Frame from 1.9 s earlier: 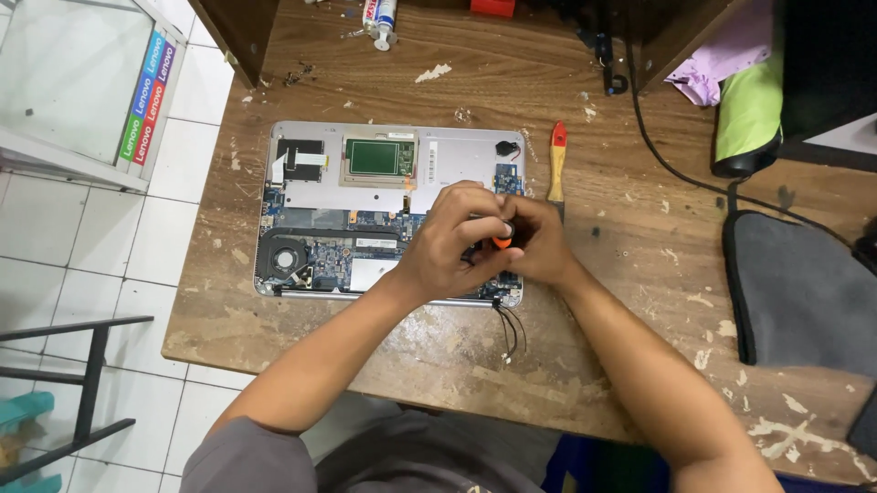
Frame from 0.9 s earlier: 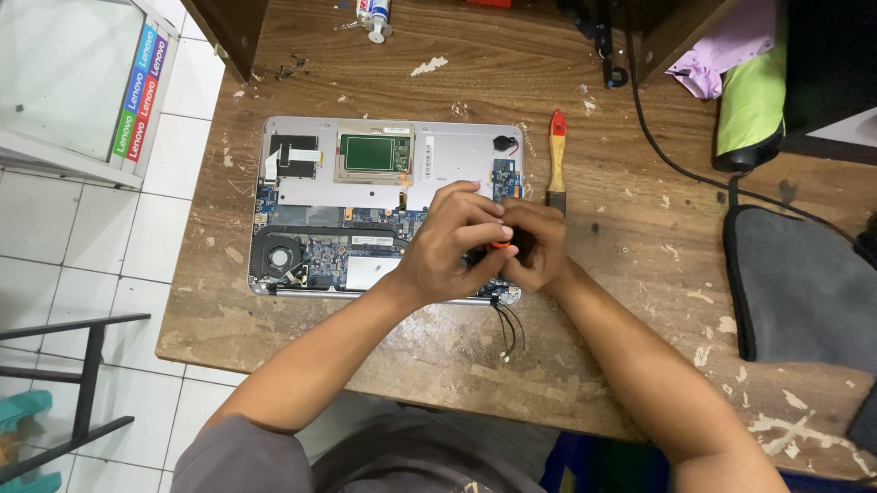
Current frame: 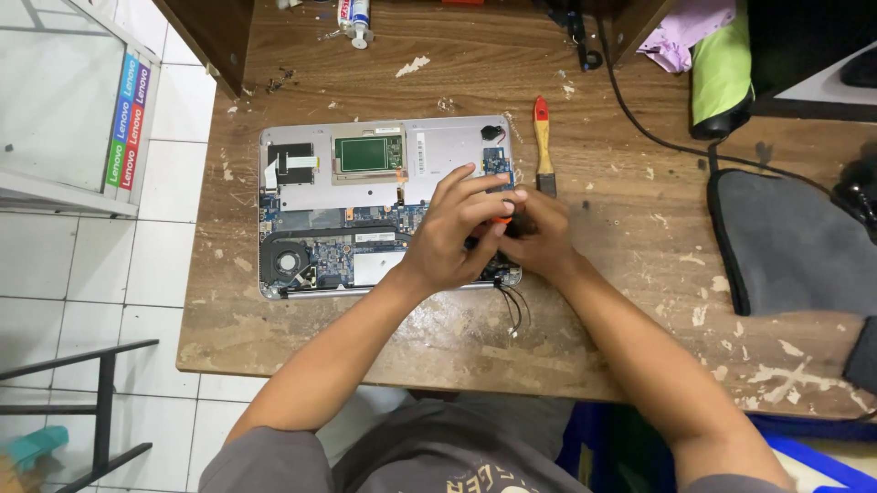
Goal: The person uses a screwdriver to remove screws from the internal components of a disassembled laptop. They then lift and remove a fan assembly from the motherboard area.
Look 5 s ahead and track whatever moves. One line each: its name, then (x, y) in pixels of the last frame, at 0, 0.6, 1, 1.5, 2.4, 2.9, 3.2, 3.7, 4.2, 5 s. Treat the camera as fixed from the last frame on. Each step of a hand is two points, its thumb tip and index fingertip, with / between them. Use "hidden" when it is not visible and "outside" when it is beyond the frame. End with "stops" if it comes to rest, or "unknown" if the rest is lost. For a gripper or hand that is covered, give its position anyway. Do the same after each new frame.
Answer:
orange and black screwdriver: (502, 220) (499, 230) (503, 237) (504, 238) (498, 233) (502, 224) (501, 230) (498, 224) (503, 224) (495, 222)
left hand: (511, 225)/(516, 207) (512, 234)/(510, 216) (512, 236)/(515, 223) (514, 239)/(513, 227) (515, 236)/(511, 215) (516, 239)/(516, 211) (515, 237)/(513, 214) (516, 237)/(514, 208) (510, 229)/(518, 214) (507, 233)/(508, 211)
right hand: (480, 223)/(507, 222) (486, 234)/(501, 226) (485, 239)/(498, 225) (490, 239)/(497, 226) (489, 237)/(497, 227) (492, 237)/(490, 223) (490, 238)/(492, 222) (491, 236)/(491, 223) (495, 237)/(490, 230) (487, 234)/(486, 229)

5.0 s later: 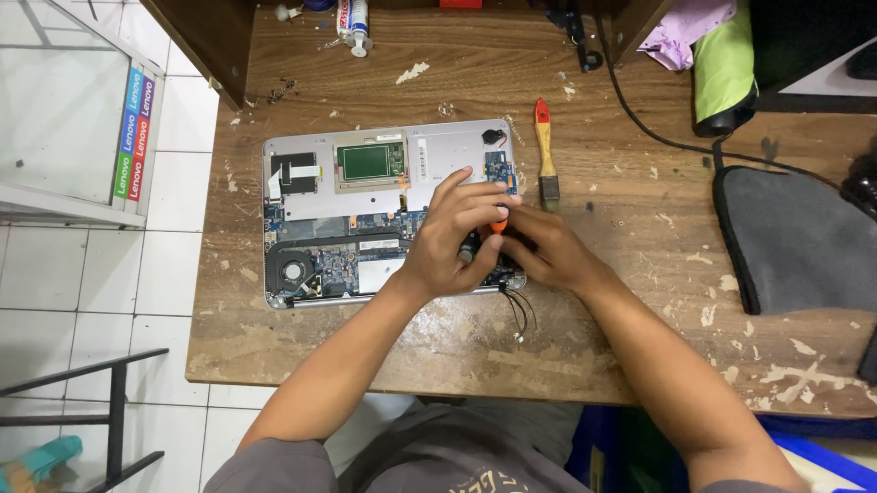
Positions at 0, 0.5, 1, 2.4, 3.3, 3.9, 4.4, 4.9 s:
orange and black screwdriver: (497, 226) (501, 230) (502, 232) (502, 230) (500, 226) (533, 181) (544, 176) (534, 186)
left hand: (509, 237)/(510, 215) (513, 233)/(513, 217) (522, 239)/(516, 217) (511, 241)/(513, 221) (511, 235)/(510, 219) (480, 216)/(498, 193) (496, 242)/(501, 206) (494, 224)/(496, 203)
right hand: (490, 238)/(489, 232) (488, 244)/(486, 224) (488, 239)/(492, 227) (496, 242)/(492, 231) (500, 242)/(500, 234) (514, 208)/(512, 185) (519, 205)/(525, 184) (508, 217)/(515, 192)

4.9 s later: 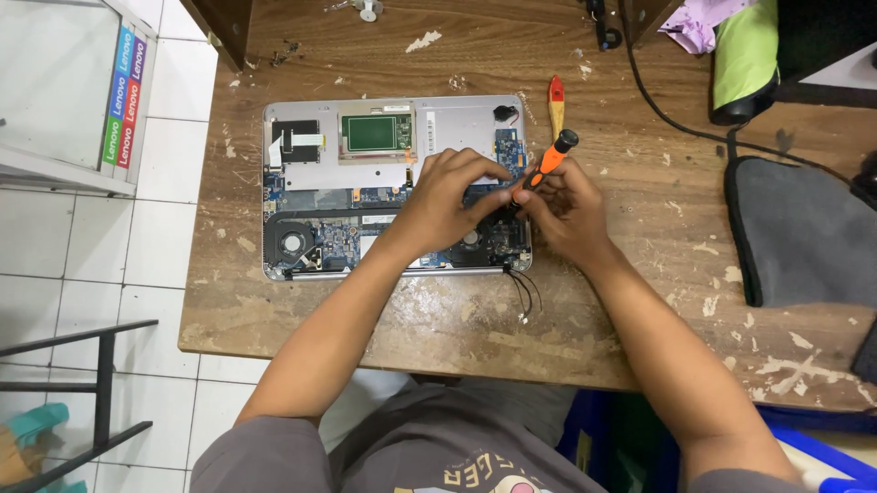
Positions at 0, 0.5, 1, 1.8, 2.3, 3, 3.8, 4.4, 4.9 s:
orange and black screwdriver: (548, 163) (529, 184) (517, 192) (490, 199) (491, 193) (499, 195) (500, 193) (494, 200) (492, 198)
left hand: (505, 201)/(508, 180) (486, 160)/(481, 186) (487, 164)/(488, 182) (520, 209)/(509, 185) (516, 206)/(507, 176) (518, 199)/(519, 178) (509, 194)/(524, 173) (515, 198)/(514, 185) (511, 198)/(512, 184)
right hand: (519, 194)/(527, 169) (500, 206)/(507, 184) (493, 210)/(497, 188) (489, 208)/(484, 201) (487, 208)/(476, 198) (487, 214)/(491, 197) (495, 212)/(487, 199) (488, 216)/(485, 200) (490, 218)/(485, 202)

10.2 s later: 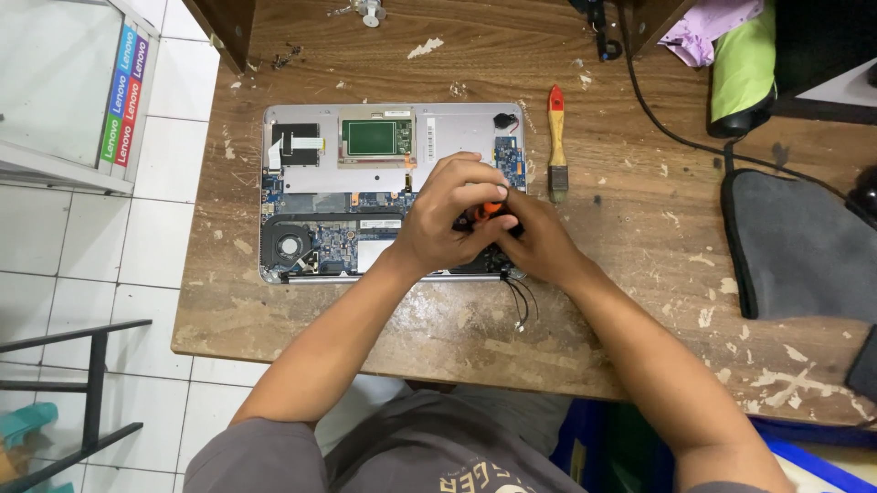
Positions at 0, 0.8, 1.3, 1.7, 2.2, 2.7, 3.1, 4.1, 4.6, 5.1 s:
left hand: (519, 219)/(510, 192) (514, 208)/(510, 195) (514, 215)/(506, 191) (513, 213)/(509, 187) (512, 206)/(514, 179) (506, 206)/(515, 189) (507, 211)/(515, 189) stops

